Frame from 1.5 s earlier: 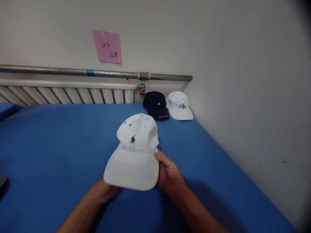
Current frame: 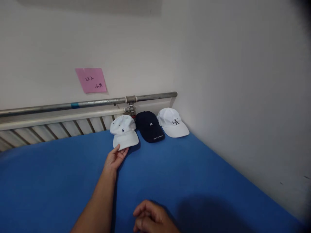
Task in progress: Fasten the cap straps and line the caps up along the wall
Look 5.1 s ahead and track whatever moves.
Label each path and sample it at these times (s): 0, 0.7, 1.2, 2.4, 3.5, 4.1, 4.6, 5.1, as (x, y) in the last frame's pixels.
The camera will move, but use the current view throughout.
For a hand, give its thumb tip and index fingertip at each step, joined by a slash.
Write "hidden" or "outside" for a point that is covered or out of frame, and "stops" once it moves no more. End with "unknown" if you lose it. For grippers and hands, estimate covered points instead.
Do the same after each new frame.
gray cap with black lining: hidden hidden hidden hidden (108, 160) (142, 204) (109, 220) (108, 220)
left hand: (121, 145)/(120, 139) (125, 146)/(119, 141) (130, 146)/(121, 137) (48, 214)/(47, 201) (63, 219)/(69, 208) (108, 200)/(100, 183) (104, 219)/(107, 210) (95, 229)/(104, 225)
right hand: (137, 225)/(135, 217) (136, 229)/(133, 222) (135, 230)/(132, 226) (123, 232)/(122, 231) (145, 199)/(139, 200) unknown

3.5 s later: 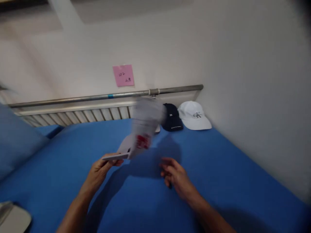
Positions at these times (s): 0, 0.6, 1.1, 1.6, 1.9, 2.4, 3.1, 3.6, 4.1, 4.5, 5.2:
gray cap with black lining: (139, 133) (161, 168) (141, 166) (141, 166) (143, 164) (143, 166) (144, 167) (147, 168) stops
left hand: (115, 159)/(116, 157) (137, 161)/(130, 152) (137, 166)/(138, 164) (130, 173)/(135, 174) (132, 179)/(135, 177) (135, 188)/(131, 190) (141, 178)/(143, 182) (148, 183)/(148, 186) (149, 185)/(149, 185) (147, 179)/(147, 181) (147, 182)/(148, 184)

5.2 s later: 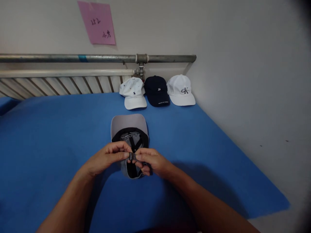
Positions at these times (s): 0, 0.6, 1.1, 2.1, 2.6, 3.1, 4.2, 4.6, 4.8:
left hand: (131, 154)/(131, 156) (133, 156)/(130, 155) (131, 159)/(129, 160) (131, 158)/(129, 162) (125, 158)/(123, 163) (124, 171)/(132, 156) (129, 163)/(131, 162) stops
right hand: (135, 156)/(134, 162) (137, 158)/(137, 155) (140, 163)/(136, 156) (128, 169)/(130, 162) (132, 166)/(131, 160) (132, 165)/(132, 160) (132, 171)/(134, 164) (133, 168)/(134, 167) (135, 167)/(134, 166)

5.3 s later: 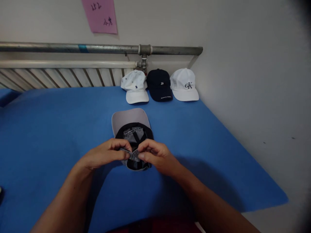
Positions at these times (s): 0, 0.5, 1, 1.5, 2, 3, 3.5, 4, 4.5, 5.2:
left hand: (130, 156)/(132, 156) (131, 154)/(132, 153) (131, 155)/(135, 150) (132, 154)/(135, 149) (134, 155)/(137, 151) (136, 152)/(137, 150) (134, 150)/(134, 148) (134, 150)/(130, 149) (136, 153)/(133, 155) (129, 150)/(124, 154)

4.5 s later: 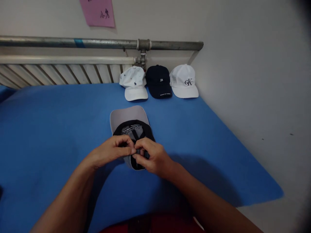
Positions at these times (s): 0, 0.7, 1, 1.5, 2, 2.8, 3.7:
left hand: (136, 150)/(133, 151) (129, 147)/(124, 151) (135, 153)/(132, 155) (132, 149)/(132, 153) (138, 152)/(133, 157) (138, 150)/(139, 146) (137, 149)/(139, 147)
right hand: (135, 155)/(135, 153) (139, 153)/(139, 152) (137, 157)/(134, 156) (141, 153)/(134, 148) (143, 151)/(135, 150) (146, 146)/(140, 148) (145, 146)/(143, 149)

